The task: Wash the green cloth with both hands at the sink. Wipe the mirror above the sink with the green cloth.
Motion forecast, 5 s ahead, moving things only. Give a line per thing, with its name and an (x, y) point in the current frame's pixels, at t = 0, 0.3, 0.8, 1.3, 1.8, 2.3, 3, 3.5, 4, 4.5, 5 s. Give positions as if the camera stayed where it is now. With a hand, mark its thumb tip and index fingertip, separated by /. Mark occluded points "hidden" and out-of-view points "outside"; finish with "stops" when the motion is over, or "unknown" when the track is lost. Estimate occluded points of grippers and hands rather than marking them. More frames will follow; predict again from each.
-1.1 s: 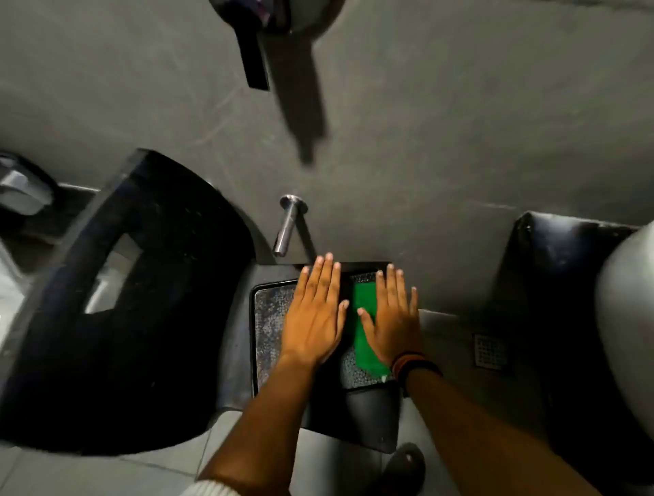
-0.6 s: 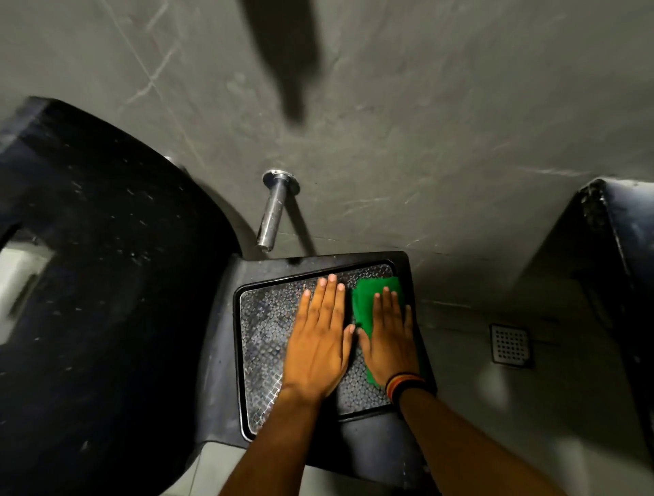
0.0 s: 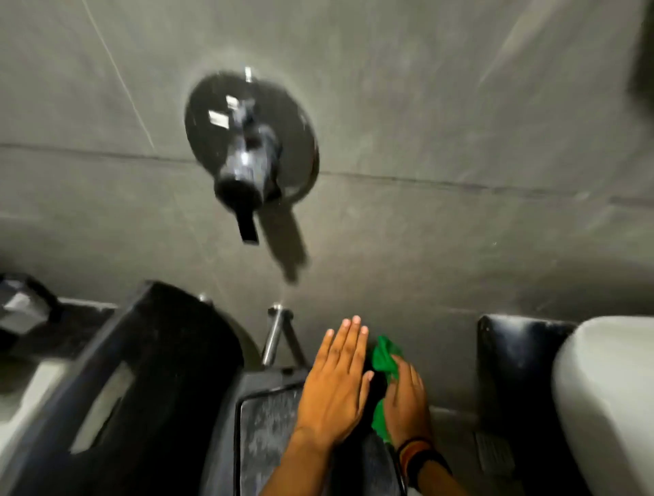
green cloth: (386, 380) (496, 209) hidden hidden hidden outside hidden hidden hidden hidden hidden
left hand: (367, 370)/(360, 329) (477, 149)/(466, 68) unknown
right hand: (395, 386)/(391, 360) (490, 233)/(494, 190) unknown

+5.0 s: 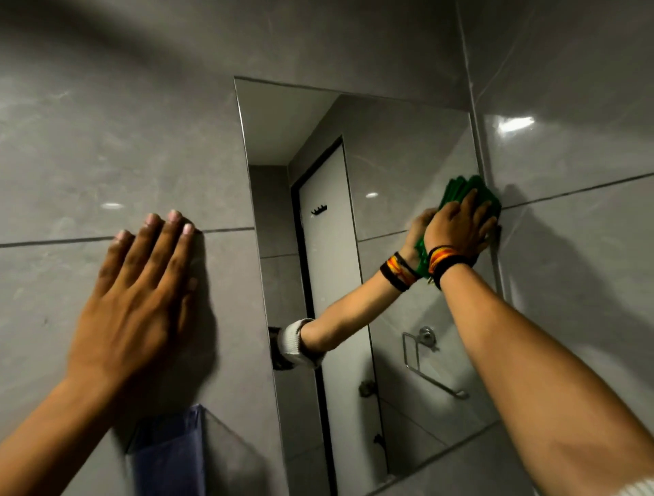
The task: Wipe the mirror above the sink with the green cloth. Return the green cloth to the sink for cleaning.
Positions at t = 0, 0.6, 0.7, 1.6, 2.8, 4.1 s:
green cloth: (470, 215) (496, 380) (494, 380) (327, 349) (88, 180) hidden
left hand: (189, 285)/(181, 228) (191, 284)/(181, 227) (190, 283)/(178, 227) (187, 288)/(185, 232) outside unknown
right hand: (458, 207)/(476, 193) (492, 376)/(511, 364) (487, 374)/(506, 364) (297, 349)/(328, 316) (103, 207)/(33, 99) unknown

